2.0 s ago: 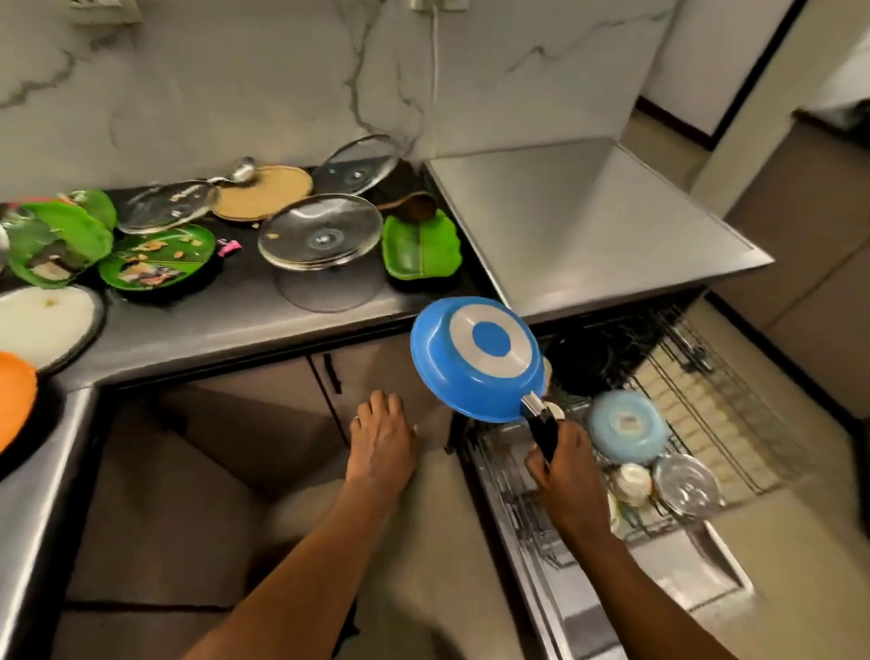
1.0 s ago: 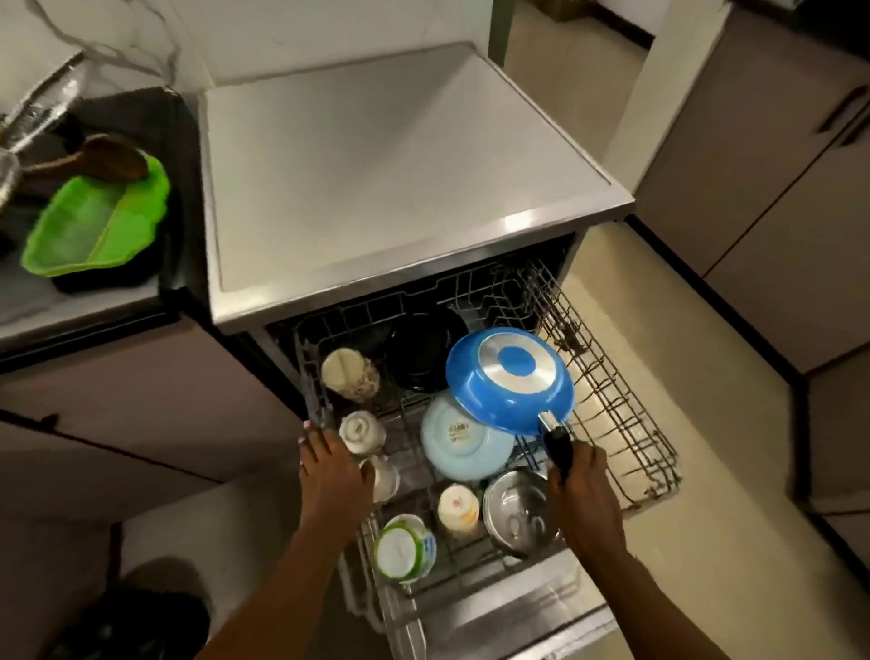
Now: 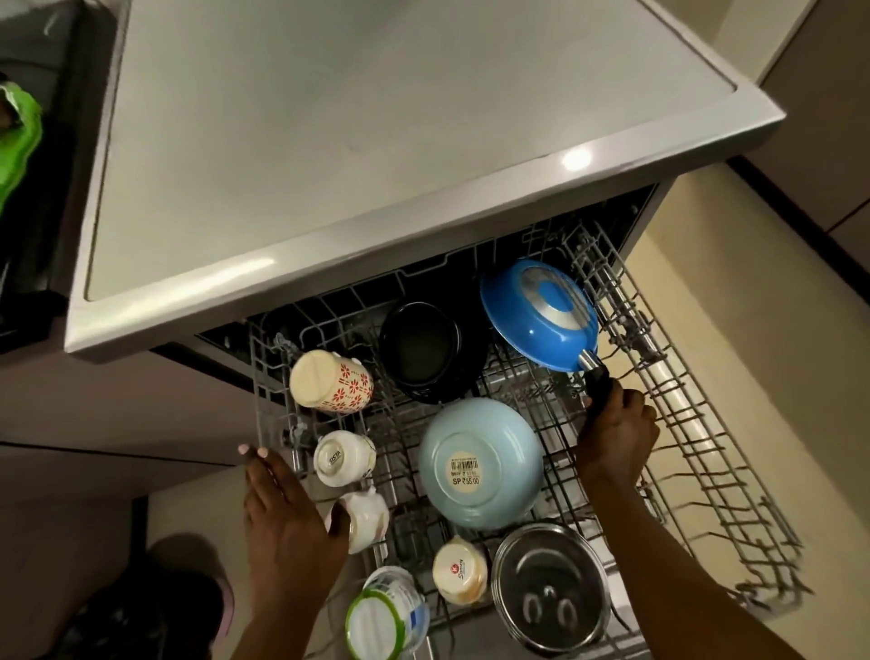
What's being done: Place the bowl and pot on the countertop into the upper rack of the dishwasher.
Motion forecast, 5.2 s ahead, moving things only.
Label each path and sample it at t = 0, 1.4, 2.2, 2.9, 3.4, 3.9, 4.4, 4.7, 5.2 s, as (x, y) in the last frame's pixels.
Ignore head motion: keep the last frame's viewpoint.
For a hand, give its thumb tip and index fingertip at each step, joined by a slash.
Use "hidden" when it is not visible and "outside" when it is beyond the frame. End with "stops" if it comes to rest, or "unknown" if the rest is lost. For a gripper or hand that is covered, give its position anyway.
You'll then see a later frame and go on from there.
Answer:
left hand: (340, 513)/(269, 457) outside outside outside outside outside outside outside outside
right hand: (593, 419)/(609, 392) outside outside outside outside outside outside outside outside

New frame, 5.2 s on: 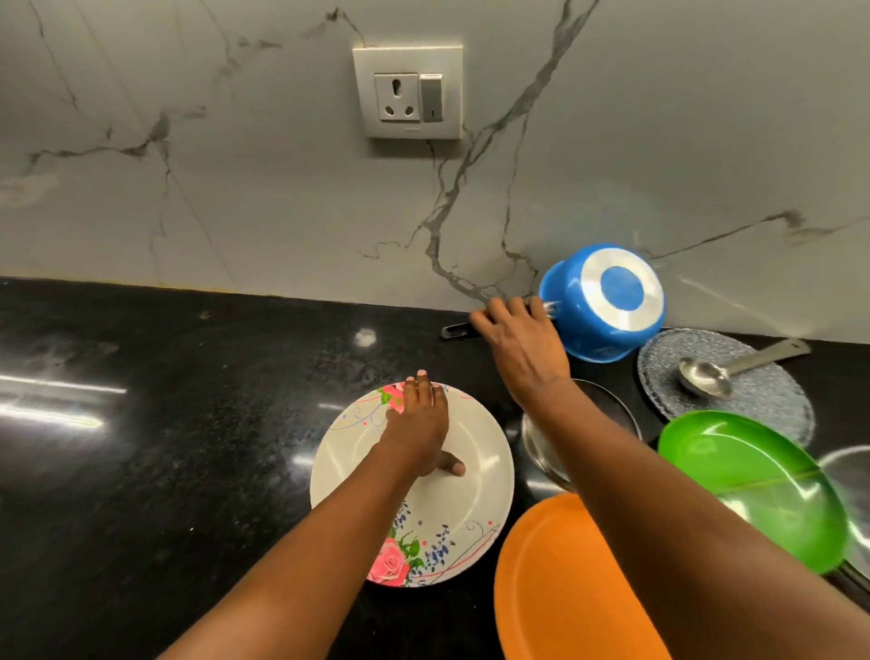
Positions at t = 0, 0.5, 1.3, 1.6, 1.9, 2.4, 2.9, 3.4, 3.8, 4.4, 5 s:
blue saucepan: (605, 302) outside hidden hidden hidden hidden hidden hidden hidden hidden hidden
left hand: (458, 469)/(435, 381) (483, 530)/(485, 487) unknown
right hand: (504, 343)/(483, 314) (610, 506)/(591, 417) unknown

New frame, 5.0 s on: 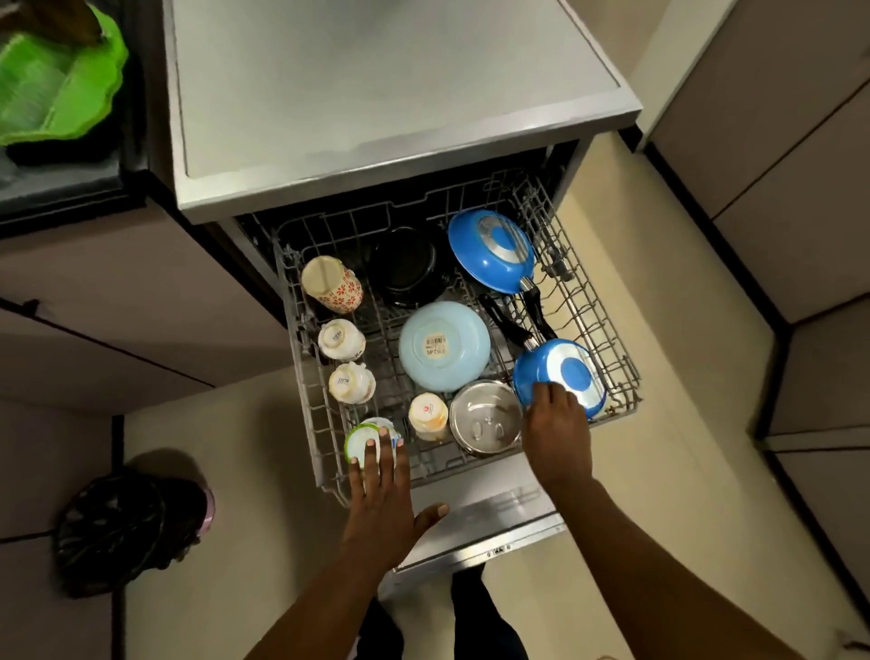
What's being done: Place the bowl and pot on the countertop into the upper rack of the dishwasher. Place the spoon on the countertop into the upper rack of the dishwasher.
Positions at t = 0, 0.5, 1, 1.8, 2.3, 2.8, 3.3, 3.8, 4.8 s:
wooden spoon: (29, 10) (29, 10) (29, 10) (26, 2) (56, 31) outside outside (576, 293) (791, 296)
left hand: (445, 495)/(400, 466) (354, 427)/(321, 401) outside outside outside outside outside (315, 309)/(341, 277) (542, 277)/(583, 271)
right hand: (539, 422)/(541, 401) (490, 403)/(479, 377) (101, 330)/(75, 300) (41, 36)/outside (53, 7)/(62, 0) outside outside (685, 288)/(680, 306) outside

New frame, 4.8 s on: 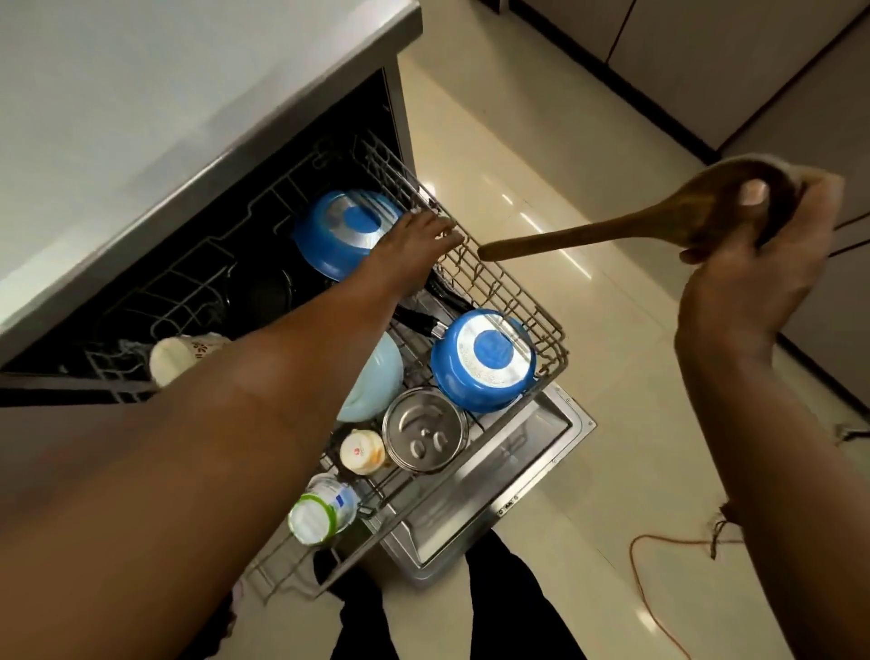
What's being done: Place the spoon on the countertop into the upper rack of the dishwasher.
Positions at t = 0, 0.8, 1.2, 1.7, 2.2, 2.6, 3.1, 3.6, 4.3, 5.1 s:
wooden spoon: (673, 218) (508, 226) (456, 271) stops
left hand: (416, 257)/(460, 229) (382, 294)/(431, 254) (374, 291)/(426, 255) (349, 324)/(372, 282) (54, 582)/(61, 533) outside outside outside outside outside
right hand: (773, 189)/(767, 179) (544, 191)/(541, 189) (472, 265)/(474, 245) (488, 302)/(483, 285) (168, 493)/(175, 477) outside outside outside outside outside

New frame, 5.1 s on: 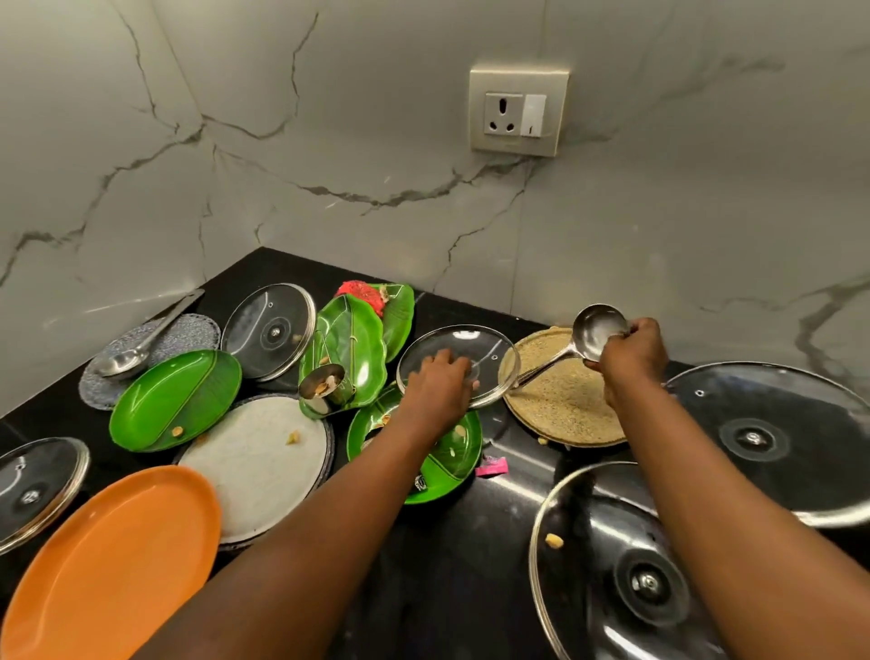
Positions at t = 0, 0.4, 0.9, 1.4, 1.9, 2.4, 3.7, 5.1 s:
steel ladle: (594, 335) (626, 377) outside hidden hidden hidden hidden hidden
left hand: (475, 381)/(466, 367) (477, 427)/(469, 388) outside outside unknown
right hand: (630, 341)/(624, 327) (669, 385)/(673, 368) outside unknown

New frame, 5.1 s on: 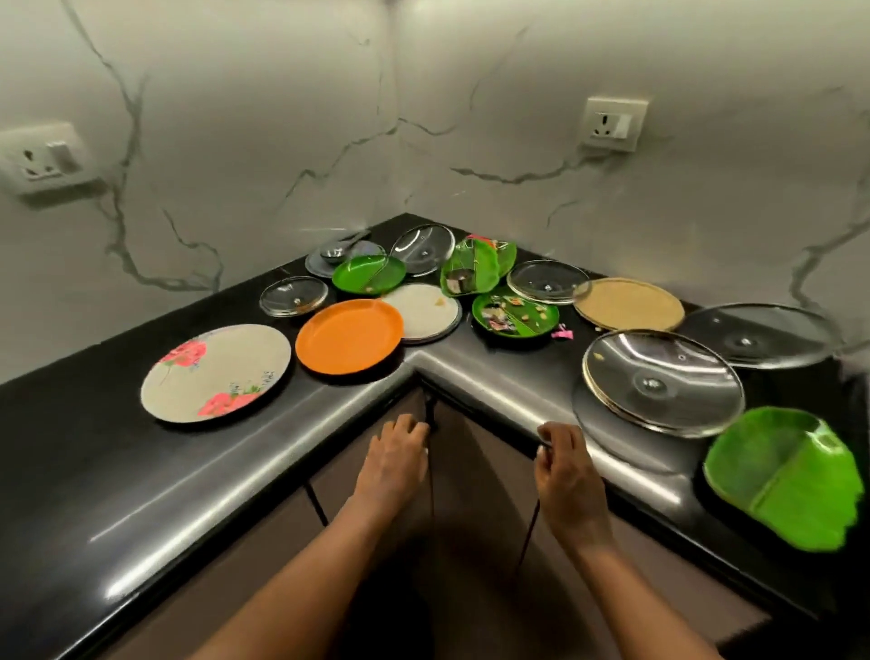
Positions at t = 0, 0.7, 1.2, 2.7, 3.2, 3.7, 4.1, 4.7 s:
steel measuring cup with wire handle: (461, 282) (461, 282) (461, 282) (554, 273) (781, 524) outside hidden hidden
left hand: (426, 446)/(427, 424) (441, 319)/(432, 297) (436, 330)/(427, 305) (485, 323)/(491, 310) (644, 442)/(641, 407) outside outside outside
right hand: (542, 455)/(539, 437) (492, 308)/(502, 296) (454, 287)/(482, 270) (551, 273)/(555, 258) (743, 526)/(802, 493) outside unknown

